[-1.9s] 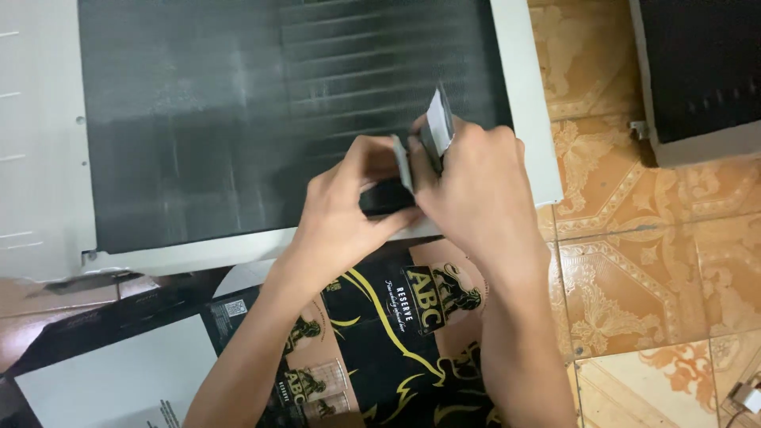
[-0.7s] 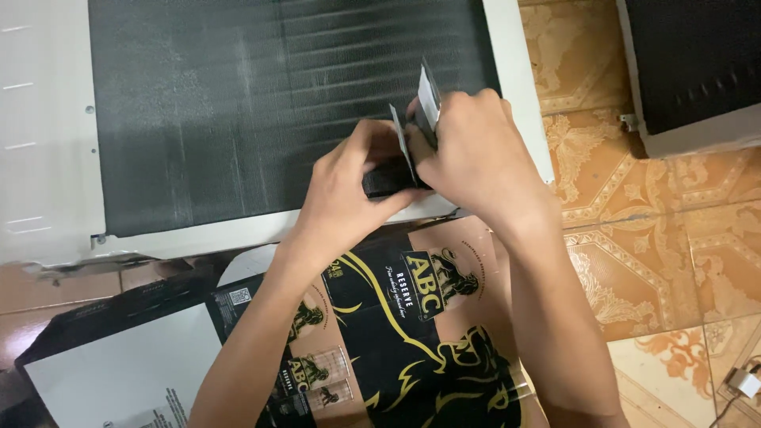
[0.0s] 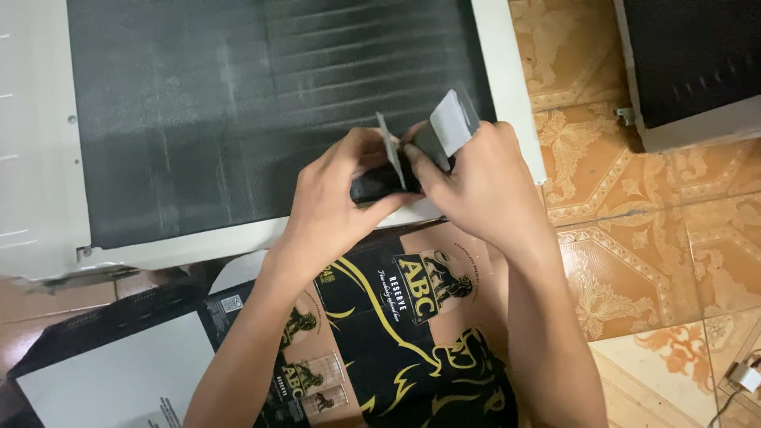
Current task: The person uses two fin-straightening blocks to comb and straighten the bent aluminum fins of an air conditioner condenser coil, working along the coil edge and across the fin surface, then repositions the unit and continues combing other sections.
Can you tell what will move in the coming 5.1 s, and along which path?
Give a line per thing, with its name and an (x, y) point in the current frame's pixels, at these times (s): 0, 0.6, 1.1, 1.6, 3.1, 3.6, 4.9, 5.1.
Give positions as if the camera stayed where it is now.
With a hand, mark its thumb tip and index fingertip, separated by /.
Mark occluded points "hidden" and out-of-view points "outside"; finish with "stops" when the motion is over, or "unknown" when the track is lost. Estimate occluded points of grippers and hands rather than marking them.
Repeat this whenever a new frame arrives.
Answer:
plain gray metal fin-straightening plate: (391, 149) (387, 155) (370, 170) (359, 169) (389, 120) (347, 101) (329, 98) (327, 97)
metal fin-straightening plate with white tape: (444, 132) (462, 135) (492, 126) (494, 128) (497, 127) (490, 136) (474, 171) (475, 172)
left hand: (410, 199)/(385, 144) (413, 195)/(388, 141) (403, 187)/(375, 136) (397, 181)/(373, 124) (413, 172)/(385, 103) (396, 162)/(365, 95) (381, 141)/(342, 88) (381, 140)/(342, 86)
right hand: (419, 156)/(411, 146) (432, 154)/(427, 139) (450, 137)/(447, 123) (449, 133)/(450, 120) (451, 133)/(455, 121) (440, 150)/(445, 137) (421, 165)/(432, 149) (423, 165)/(434, 149)

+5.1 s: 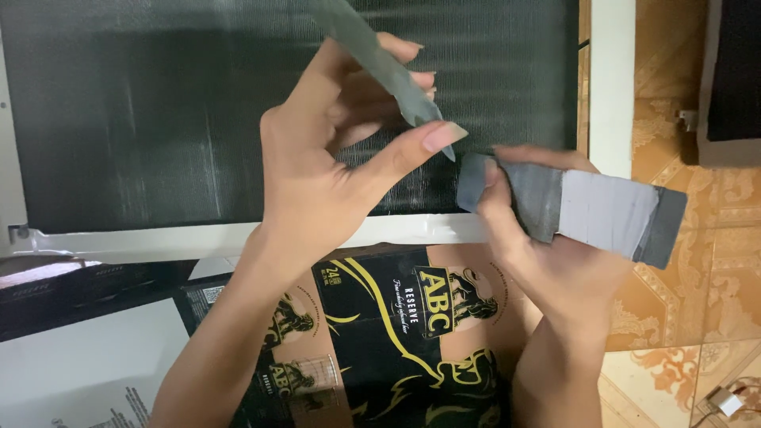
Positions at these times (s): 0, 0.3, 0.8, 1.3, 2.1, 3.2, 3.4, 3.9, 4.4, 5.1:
plain gray metal fin-straightening plate: (380, 65) (383, 69) (436, 112) (439, 112) (441, 150) (444, 169) (444, 168) (440, 161) (431, 162) (449, 162)
metal fin-straightening plate with white tape: (564, 204) (559, 203) (567, 189) (560, 184) (589, 164) (568, 151) (568, 154) (501, 111) (487, 115) (549, 151)
left hand: (449, 145)/(408, 52) (452, 147)/(410, 54) (468, 216)/(460, 129) (465, 210)/(464, 129) (461, 221)/(464, 133) (446, 221)/(449, 147) (445, 219)/(447, 147) (461, 218)/(444, 149) (446, 204)/(448, 149) (460, 224)/(453, 146)
right hand: (488, 177)/(510, 159) (481, 174)/(506, 154) (498, 168)/(511, 148) (498, 171)/(510, 148) (522, 148)/(528, 140) (515, 149)/(520, 117) (515, 151)/(520, 120) (478, 149)/(489, 121) (494, 177)/(502, 165) (502, 170)/(490, 149)

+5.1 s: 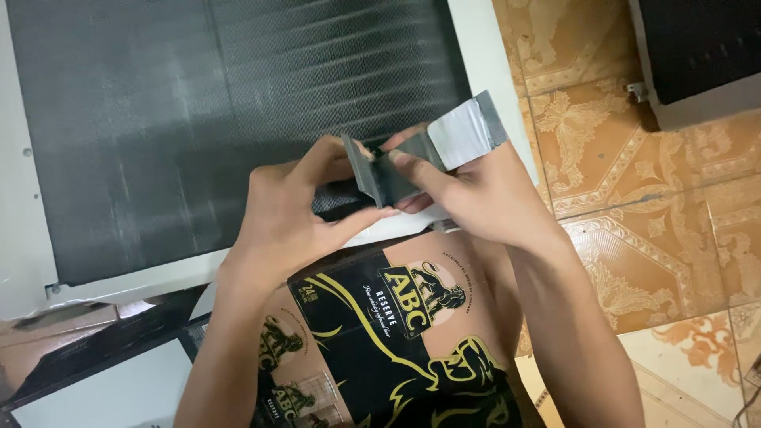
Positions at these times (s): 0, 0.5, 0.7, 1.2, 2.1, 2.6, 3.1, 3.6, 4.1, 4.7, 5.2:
plain gray metal fin-straightening plate: (364, 170) (366, 172) (370, 166) (379, 169) (386, 170) (366, 176) (297, 124) (336, 150) (364, 177) stops
metal fin-straightening plate with white tape: (438, 145) (439, 149) (443, 145) (450, 148) (487, 129) (475, 134) (486, 137) (478, 143) (465, 139) (454, 144) (454, 143)
left hand: (389, 218)/(361, 157) (383, 215)/(360, 152) (389, 221)/(358, 154) (387, 220)/(359, 154) (380, 230)/(365, 159) (379, 215)/(354, 162) (359, 180)/(304, 101) (368, 212)/(351, 142) (372, 216)/(361, 147) stops
right hand: (405, 167)/(394, 154) (406, 166)/(393, 156) (406, 163)/(402, 142) (411, 164)/(403, 149) (447, 119)/(444, 113) (428, 127)/(433, 115) (446, 125)/(468, 124) (440, 140)/(451, 111) (432, 146)/(450, 113) (421, 152)/(422, 125) (421, 150)/(422, 124)

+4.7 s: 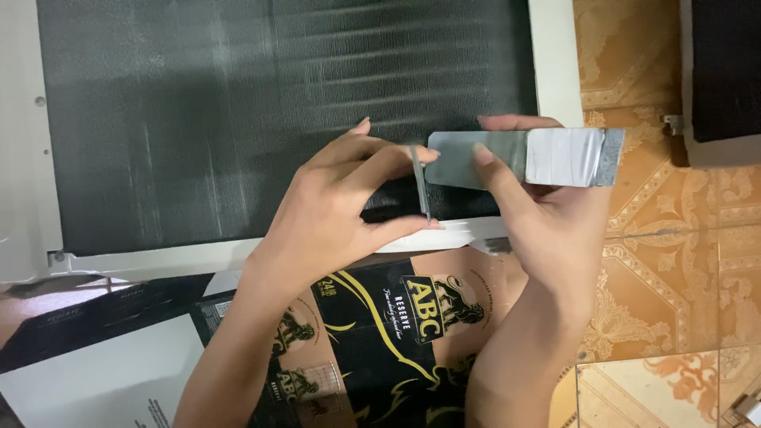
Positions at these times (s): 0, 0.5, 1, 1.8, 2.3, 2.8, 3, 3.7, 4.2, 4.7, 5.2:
plain gray metal fin-straightening plate: (420, 182) (416, 180) (418, 179) (409, 168) (412, 168) (425, 174) (433, 177) (411, 172) (400, 163) (404, 158) (416, 167)
metal fin-straightening plate with white tape: (524, 158) (524, 157) (520, 162) (448, 139) (467, 157) (502, 155) (559, 136) (546, 143) (547, 146) (545, 146) (525, 147)
left hand: (419, 220)/(427, 155) (421, 222)/(423, 153) (422, 222)/(423, 154) (417, 215)/(404, 168) (425, 219)/(406, 165) (431, 227)/(415, 156) (431, 225)/(417, 159) (425, 221)/(426, 152) (427, 221)/(417, 145) (429, 212)/(417, 141) (433, 226)/(423, 145)
right hand: (484, 160)/(492, 131) (484, 158)/(492, 129) (476, 164)/(486, 132) (434, 159)/(444, 161) (446, 183)/(435, 176) (466, 178)/(453, 158) (526, 147)/(513, 119) (499, 136)/(506, 119) (497, 139)/(507, 120) (497, 135)/(505, 120) (484, 142)/(485, 123)

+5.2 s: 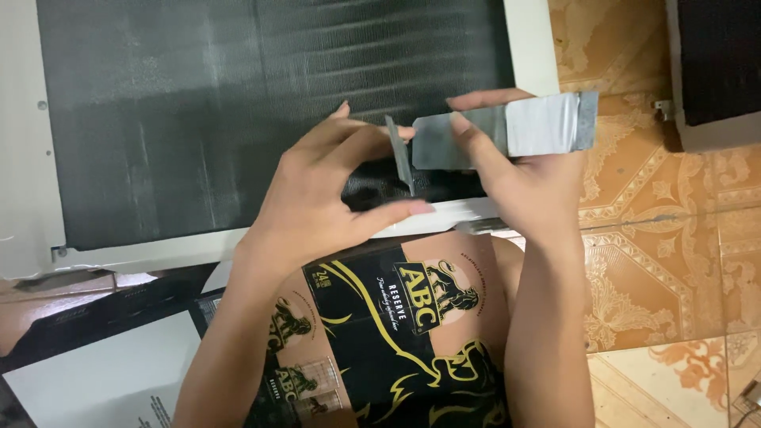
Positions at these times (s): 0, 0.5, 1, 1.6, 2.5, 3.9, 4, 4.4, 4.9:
plain gray metal fin-straightening plate: (400, 155) (399, 156) (402, 149) (393, 139) (392, 143) (410, 147) (407, 149) (388, 130) (400, 140)
metal fin-straightening plate with white tape: (504, 131) (496, 132) (440, 112) (429, 103) (462, 131) (557, 106) (557, 108) (568, 110) (503, 132)
left hand: (420, 211)/(404, 132) (412, 204)/(396, 149) (414, 208)/(397, 148) (416, 197)/(393, 144) (413, 203)/(395, 128) (423, 210)/(399, 137) (422, 210)/(400, 140) (409, 185)/(386, 104) (417, 200)/(393, 124)
right hand: (464, 129)/(464, 110) (453, 132)/(457, 111) (422, 128)/(421, 122) (429, 144)/(423, 140) (430, 156)/(418, 155) (517, 87)/(516, 70) (518, 88)/(514, 77) (533, 90)/(527, 70) (461, 132)/(454, 116)

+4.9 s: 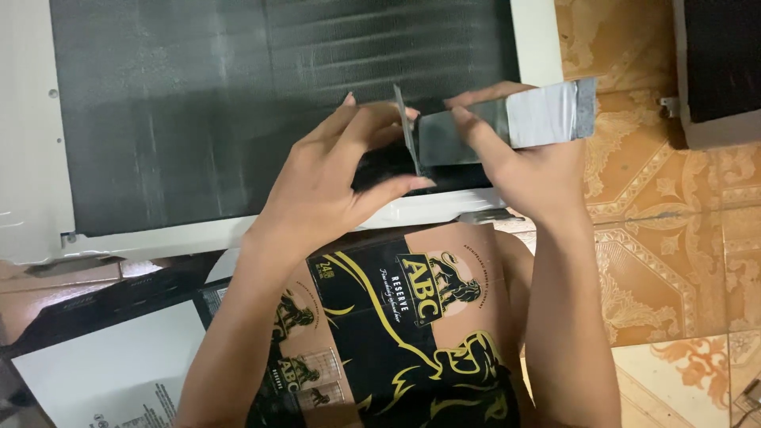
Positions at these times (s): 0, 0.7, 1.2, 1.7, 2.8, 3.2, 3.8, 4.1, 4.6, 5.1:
plain gray metal fin-straightening plate: (407, 128) (402, 144) (405, 142) (399, 136) (408, 131) (424, 136) (426, 134) (413, 148) (411, 148) (379, 113)
metal fin-straightening plate with white tape: (508, 122) (502, 121) (492, 118) (430, 90) (453, 119) (477, 114) (509, 119) (532, 115) (535, 129) (567, 124)
left hand: (423, 188)/(400, 113) (422, 210)/(407, 128) (422, 213)/(404, 133) (419, 201)/(397, 139) (422, 196)/(403, 118) (423, 198)/(402, 134) (419, 196)/(408, 132) (422, 207)/(409, 141) (416, 207)/(409, 129) (411, 184)/(394, 107)
right hand: (466, 123)/(460, 106) (464, 117)/(457, 100) (455, 118)/(444, 102) (426, 119)/(435, 118) (431, 139)/(432, 139) (452, 146)/(435, 128) (472, 137)/(458, 116) (484, 107)/(481, 98) (481, 147)/(486, 108) (523, 113)/(530, 92)

